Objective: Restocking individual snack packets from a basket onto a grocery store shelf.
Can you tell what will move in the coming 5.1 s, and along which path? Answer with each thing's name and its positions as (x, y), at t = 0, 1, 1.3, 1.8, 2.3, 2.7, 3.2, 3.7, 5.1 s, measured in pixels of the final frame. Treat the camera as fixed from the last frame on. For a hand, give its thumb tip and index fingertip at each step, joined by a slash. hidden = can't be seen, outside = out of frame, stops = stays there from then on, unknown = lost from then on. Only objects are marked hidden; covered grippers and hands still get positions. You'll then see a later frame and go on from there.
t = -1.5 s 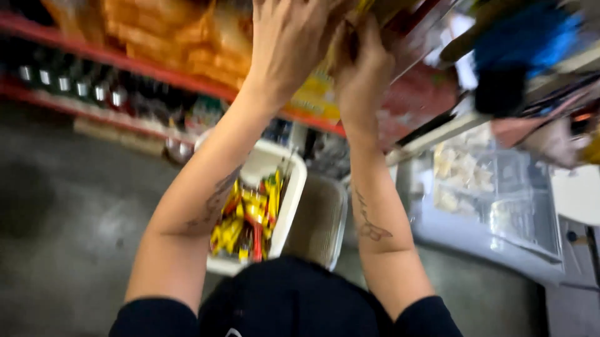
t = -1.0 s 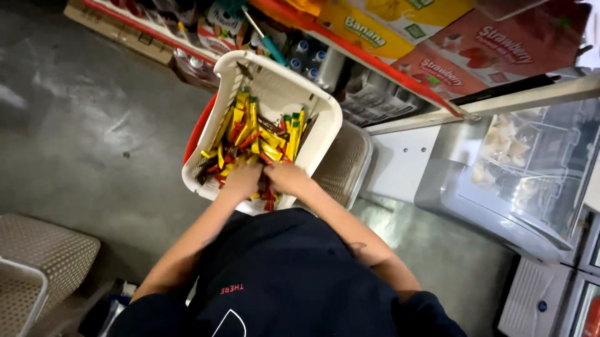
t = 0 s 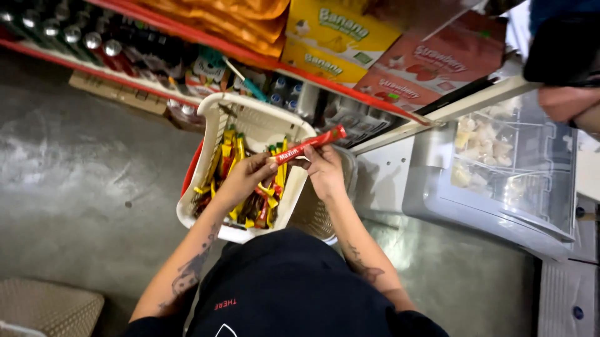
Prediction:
red Maxim coffee stick packet: (307, 146) (565, 17) outside hidden hidden hidden hidden hidden hidden
left hand: (275, 166)/(276, 172) outside outside outside outside outside outside outside outside
right hand: (307, 148)/(304, 144) (551, 22)/(561, 2) outside outside outside outside outside outside outside

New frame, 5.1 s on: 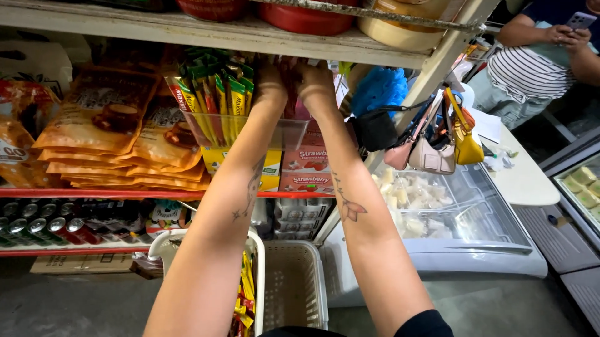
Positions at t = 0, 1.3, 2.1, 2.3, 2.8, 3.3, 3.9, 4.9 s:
left hand: (270, 80)/(265, 69) (288, 81)/(280, 72) (290, 77)/(280, 62) (296, 77)/(285, 53) (292, 77)/(289, 70) (285, 74)/(286, 66) (284, 80)/(285, 75) (288, 89)/(282, 80)
right hand: (293, 78)/(294, 68) (303, 91)/(289, 71) (301, 76)/(304, 46) (297, 77)/(299, 49) (299, 78)/(296, 59) (300, 77)/(295, 62) (300, 78)/(298, 62) (300, 90)/(292, 76)

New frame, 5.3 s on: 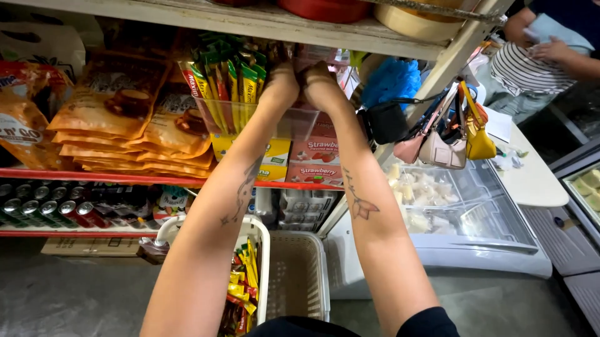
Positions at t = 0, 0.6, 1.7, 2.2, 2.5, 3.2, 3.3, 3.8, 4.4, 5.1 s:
left hand: (287, 86)/(280, 77) (292, 81)/(284, 68) (296, 89)/(293, 51) (297, 84)/(289, 54) (291, 77)/(290, 46) (296, 79)/(294, 45) (297, 80)/(295, 44) (295, 73)/(290, 39) (299, 75)/(294, 63) (298, 72)/(293, 55)
right hand: (300, 89)/(296, 78) (315, 92)/(302, 78) (303, 92)/(297, 69) (303, 84)/(297, 64) (305, 83)/(294, 60) (303, 80)/(298, 67) (303, 80)/(299, 69) (302, 78)/(298, 66) (305, 63)/(304, 63) (307, 60)/(303, 62)

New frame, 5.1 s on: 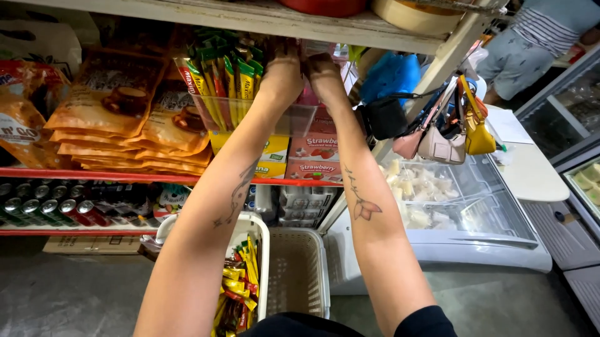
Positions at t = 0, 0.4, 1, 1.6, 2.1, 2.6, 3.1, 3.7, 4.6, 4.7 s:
yellow stick packet with green tip: hidden hidden hidden hidden (199, 262) (269, 226) (288, 82) hidden hidden hidden
left hand: (298, 72)/(292, 56) (301, 74)/(299, 55) (188, 279)/(185, 279) (194, 322)/(193, 318) (179, 281)/(174, 276) (258, 248)/(253, 239) (273, 98)/(268, 78) (265, 41)/(278, 57) (250, 32)/(278, 43) (251, 35)/(276, 48)
right hand: (306, 61)/(303, 62) (315, 69)/(310, 61) (221, 281)/(214, 270) (228, 319)/(220, 307) (224, 254)/(216, 246) (280, 214)/(272, 212) (291, 90)/(300, 75) (276, 28)/(272, 39) (266, 69)/(264, 61) (263, 81)/(262, 72)

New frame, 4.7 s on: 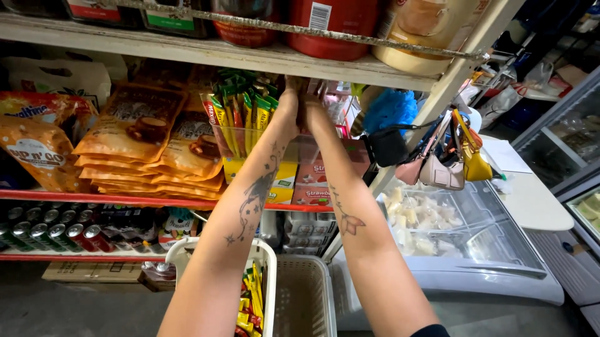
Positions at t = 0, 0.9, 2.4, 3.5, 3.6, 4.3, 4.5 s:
left hand: (288, 76)/(306, 86) (300, 82)/(300, 85) (306, 87)/(303, 92) (300, 81)/(313, 92) (304, 83)/(314, 92) (214, 311)/(210, 312) outside
right hand: (293, 113)/(292, 106) (294, 107)/(295, 110) (313, 87)/(308, 85) (322, 94)/(321, 80) (321, 96)/(319, 84) (245, 299)/(238, 291) (244, 336)/(244, 336)

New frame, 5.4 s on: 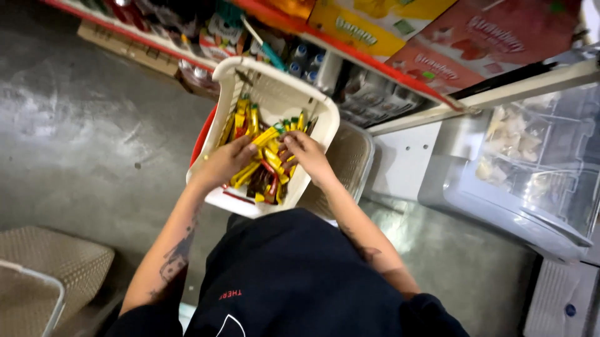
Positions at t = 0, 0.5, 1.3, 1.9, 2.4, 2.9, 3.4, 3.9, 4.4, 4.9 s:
yellow stick packet with green tip: (263, 139) (325, 129) outside hidden hidden hidden hidden hidden hidden hidden
red coffee stick packet: hidden hidden hidden hidden hidden hidden hidden hidden (295, 152) (382, 159)
left hand: (254, 150)/(249, 139) (310, 130)/(326, 153) outside outside outside (391, 92)/(380, 88) (258, 183)/(257, 183) (259, 176)/(257, 180) (285, 145)/(290, 135) (377, 158)/(400, 150)
right hand: (286, 144)/(281, 141) (339, 119)/(339, 113) outside outside outside (403, 117)/(406, 109) (277, 192)/(274, 187) (269, 180)/(278, 181) (315, 158)/(308, 165) (372, 149)/(382, 133)

